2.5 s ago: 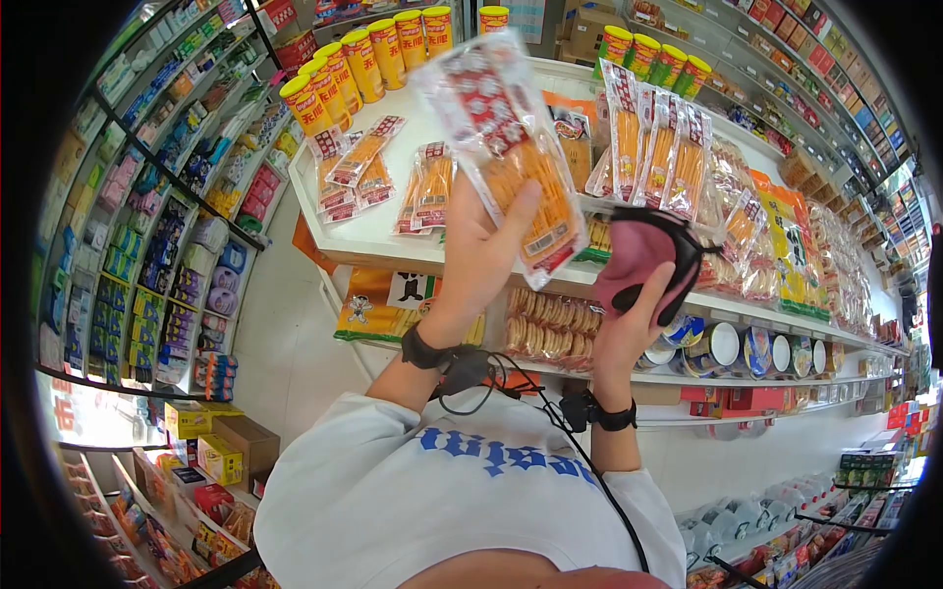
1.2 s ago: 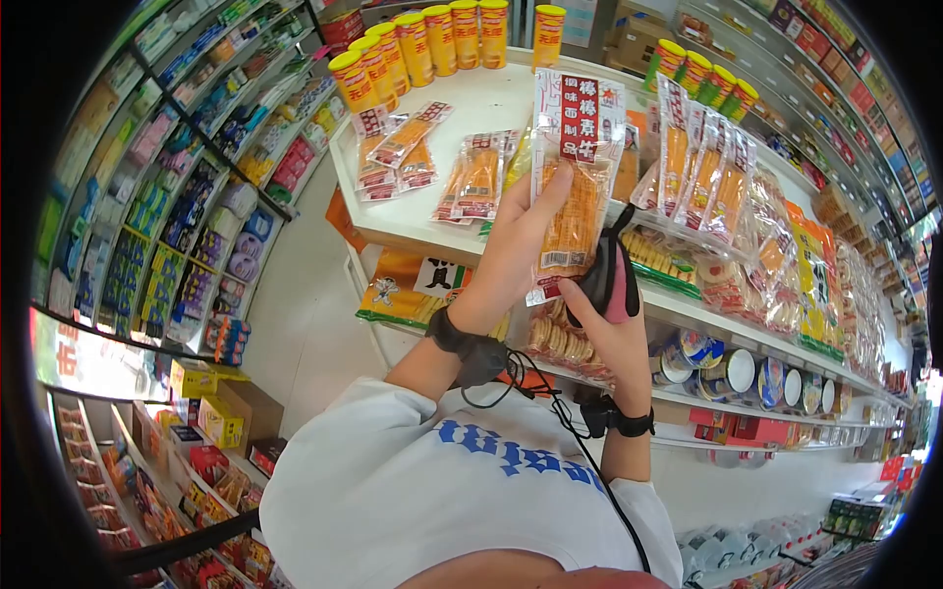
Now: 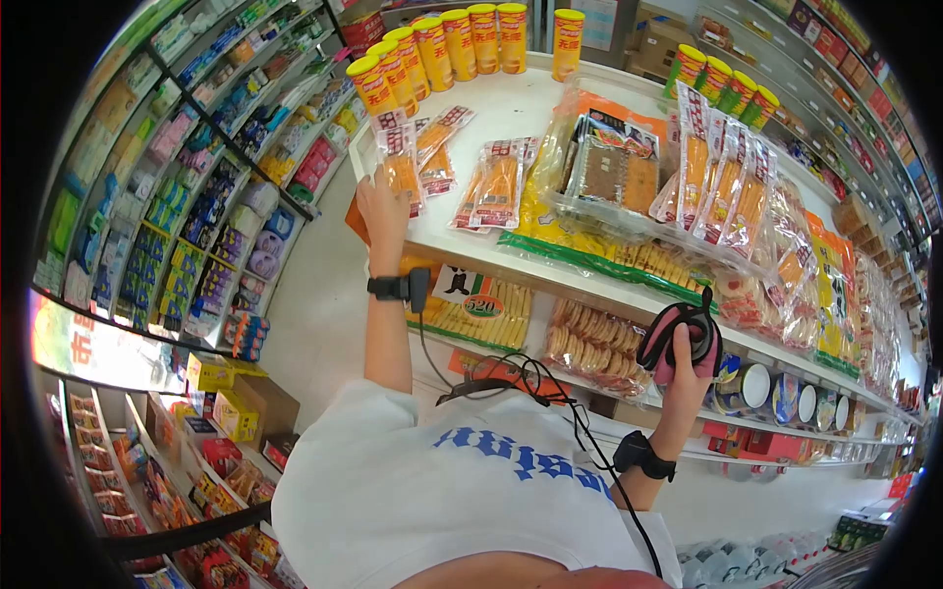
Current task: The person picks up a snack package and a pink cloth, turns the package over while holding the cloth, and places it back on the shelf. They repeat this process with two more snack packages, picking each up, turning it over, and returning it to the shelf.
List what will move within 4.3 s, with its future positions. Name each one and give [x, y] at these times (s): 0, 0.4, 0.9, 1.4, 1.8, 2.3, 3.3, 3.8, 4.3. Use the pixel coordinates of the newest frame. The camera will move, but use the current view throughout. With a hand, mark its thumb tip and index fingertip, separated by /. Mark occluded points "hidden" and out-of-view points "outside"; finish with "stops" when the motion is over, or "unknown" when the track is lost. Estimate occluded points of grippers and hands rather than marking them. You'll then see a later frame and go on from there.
pink cloth with black trim: [679, 342] [684, 331] [705, 355] [728, 312] [671, 305] [643, 292] [705, 255] [709, 256] [664, 242]
orange snack stick package: [694, 155] [694, 155] [694, 155] [672, 155] [637, 213] [644, 190] [645, 299] [640, 308] [657, 237]
left hand: [397, 186]/[382, 165] [590, 166]/[580, 143] [699, 184]/[694, 165] [671, 159]/[650, 119] [644, 233]/[642, 185] [642, 240]/[630, 187] [664, 267]/[672, 239] [667, 271]/[679, 237] [634, 221]/[655, 207]
right hand: [682, 330]/[685, 320] [688, 320]/[687, 309] [711, 350]/[713, 337] [746, 323]/[735, 296] [646, 281]/[645, 274] [623, 302]/[661, 247] [730, 263]/[713, 235] [689, 272]/[718, 247] [648, 286]/[671, 239]

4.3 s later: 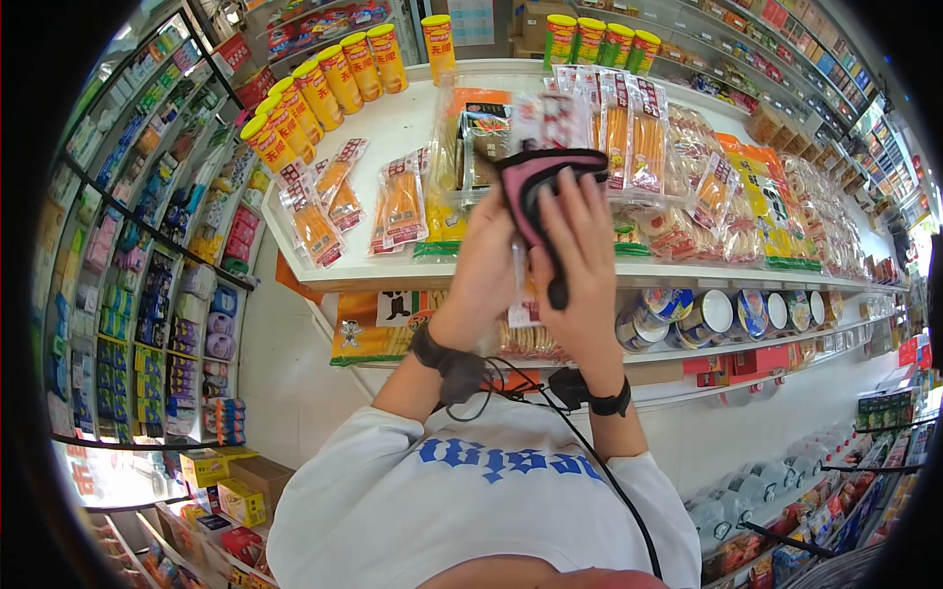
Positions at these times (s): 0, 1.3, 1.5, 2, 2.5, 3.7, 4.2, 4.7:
pink cloth with black trim: [545, 199] [514, 259] [620, 236] [554, 281] [556, 241] [552, 265] [550, 284] [571, 282]
orange snack stick package: [548, 199] [432, 143] [455, 161] [498, 179] [558, 174] [479, 190] [423, 151] [304, 212]
left hand: [516, 191]/[534, 171] [427, 138]/[494, 130] [449, 148]/[492, 141] [489, 170]/[513, 155] [541, 221]/[534, 172] [467, 174]/[476, 154] [441, 190]/[416, 153] [310, 222]/[284, 207]
right hand: [545, 246]/[548, 194] [536, 285]/[532, 235] [616, 248]/[605, 244] [529, 268]/[535, 252] [538, 274]/[554, 207] [536, 257]/[530, 244] [537, 266]/[545, 257] [566, 258]/[566, 251]

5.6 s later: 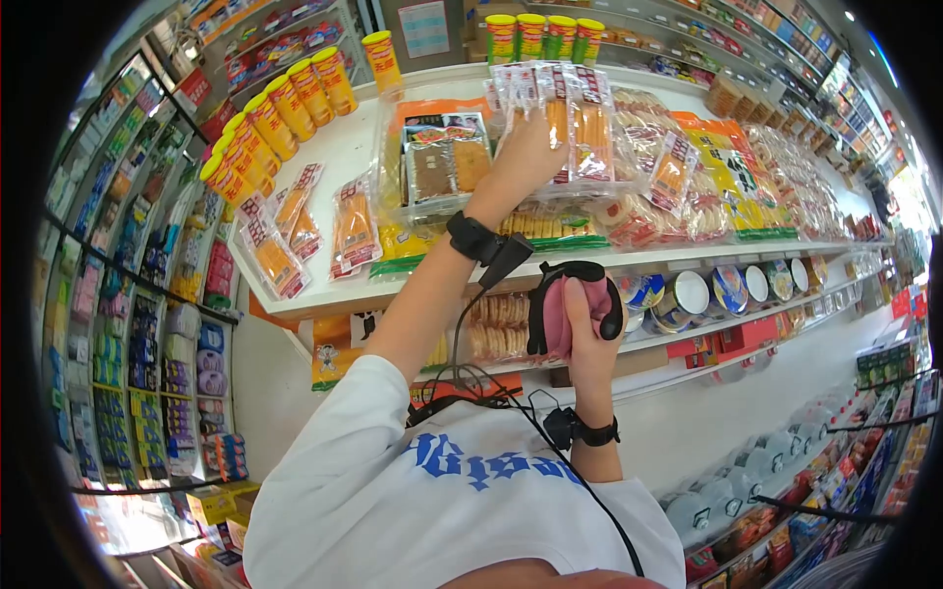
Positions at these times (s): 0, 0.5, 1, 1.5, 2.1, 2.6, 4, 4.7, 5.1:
pink cloth with black trim: [572, 309] [590, 277] [501, 267] [491, 272] [489, 270] [523, 281] [511, 258] [473, 244] [509, 287]
orange snack stick package: [523, 118] [514, 75] [470, 176] [397, 228] [435, 233] [516, 237] [477, 179] [399, 198] [401, 208]
left hand: [568, 148]/[542, 120] [507, 103]/[497, 92] [440, 225]/[435, 194] [393, 221]/[378, 183] [399, 214]/[415, 192] [509, 259]/[528, 205] [389, 197]/[389, 165] [368, 211]/[429, 176] [435, 246]/[422, 206]
right hand: [572, 282]/[570, 276] [621, 271]/[610, 254] [481, 251]/[475, 245] [484, 260]/[494, 248] [490, 262]/[493, 239] [532, 268]/[504, 240] [481, 256]/[495, 225] [456, 268]/[470, 213] [483, 274]/[506, 249]

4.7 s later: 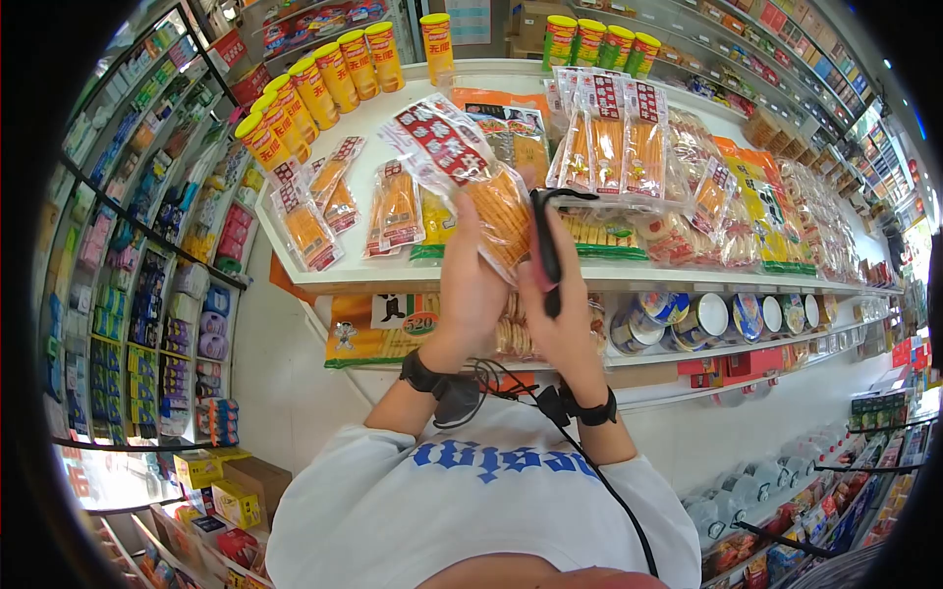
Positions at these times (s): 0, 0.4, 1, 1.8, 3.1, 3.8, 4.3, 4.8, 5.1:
pink cloth with black trim: [547, 243] [565, 289] [594, 295] [595, 290] [672, 310] [696, 284] [489, 263] [451, 247] [454, 244]
orange snack stick package: [471, 184] [469, 194] [414, 184] [376, 181] [406, 195] stops
orange snack stick package: hidden hidden [606, 135] [606, 135] [622, 137] [670, 136] [410, 157] [398, 160] [413, 162]
left hand: [448, 193]/[509, 168] [515, 240]/[501, 197] [425, 210]/[403, 187] [374, 191]/[365, 179] [662, 176]/[631, 148] [642, 189]/[637, 184] [445, 187]/[442, 147] [359, 174]/[450, 136] [368, 172]/[467, 140]
right hand: [526, 264]/[548, 213] [544, 274]/[565, 251] [587, 270]/[592, 261] [589, 266]/[596, 258] [684, 303]/[686, 287] [721, 293]/[704, 268] [493, 307]/[464, 236] [461, 319]/[428, 252] [465, 315]/[432, 248]

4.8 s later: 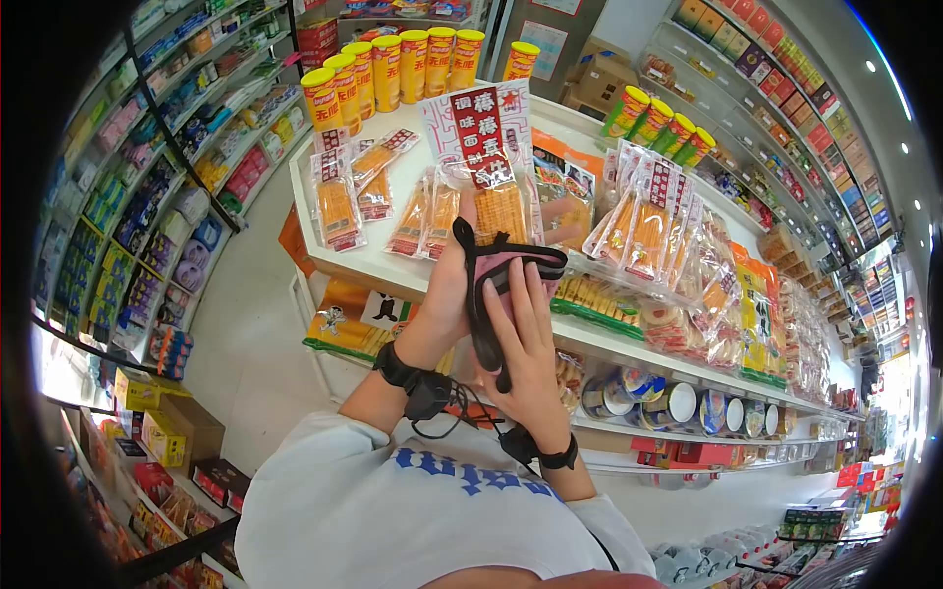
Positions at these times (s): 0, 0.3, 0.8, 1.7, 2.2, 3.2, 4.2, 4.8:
pink cloth with black trim: [504, 287] [509, 286] [578, 276] [590, 356] [672, 413] [708, 393] [655, 357] [703, 314]
orange snack stick package: [491, 191] [506, 200] [586, 244] [558, 246] [645, 305] [721, 298] stops
orange snack stick package: hidden hidden hidden [660, 221] [660, 221] [662, 204] [705, 276] [655, 338]
left hand: [450, 189]/[539, 186] [465, 194]/[553, 196] [556, 271]/[576, 234] [555, 232]/[570, 221] [663, 315]/[655, 325] [661, 232]/[649, 210] [659, 341]/[696, 302] [637, 374]/[685, 349]
right hand: [487, 354]/[485, 286] [494, 352]/[493, 285] [545, 317]/[576, 249] [565, 358]/[575, 332] [674, 388]/[681, 383] [742, 389]/[727, 388] [677, 350]/[671, 319] [738, 383]/[726, 337]

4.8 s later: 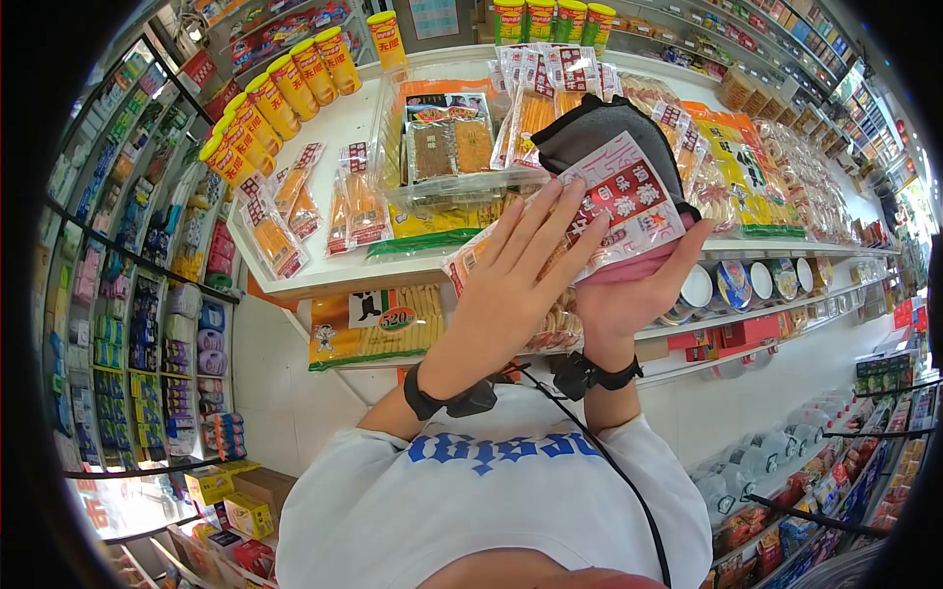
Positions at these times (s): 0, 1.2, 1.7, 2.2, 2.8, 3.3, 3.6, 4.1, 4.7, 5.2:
pink cloth with black trim: [616, 169] [493, 234] [510, 240] [440, 240] [494, 289] [522, 280] [525, 277] [542, 278] [564, 290] [586, 263]
orange snack stick package: [567, 221] [459, 201] [427, 144] [332, 201] [300, 181] [258, 231] [252, 228] [255, 225] [254, 235] [254, 235]
orange snack stick package: hidden hidden hidden hidden [533, 113] [533, 113] [533, 113] [533, 113] [533, 113] [531, 69]
left hand: [558, 271]/[601, 218] [462, 269]/[433, 209] [431, 223]/[337, 162] [331, 193]/[378, 156] [342, 214]/[335, 191] [264, 248]/[234, 236] [291, 246]/[274, 231] [282, 225]/[258, 210] [525, 127]/[512, 121] [525, 108]/[511, 97]
right hand: [706, 237]/[661, 186] [467, 275]/[469, 215] [455, 250]/[464, 198] [442, 279]/[439, 200] [480, 260]/[490, 261] [513, 248]/[519, 249] [515, 246]/[521, 247] [533, 249]/[538, 241] [566, 256]/[559, 253] [615, 242]/[601, 240]

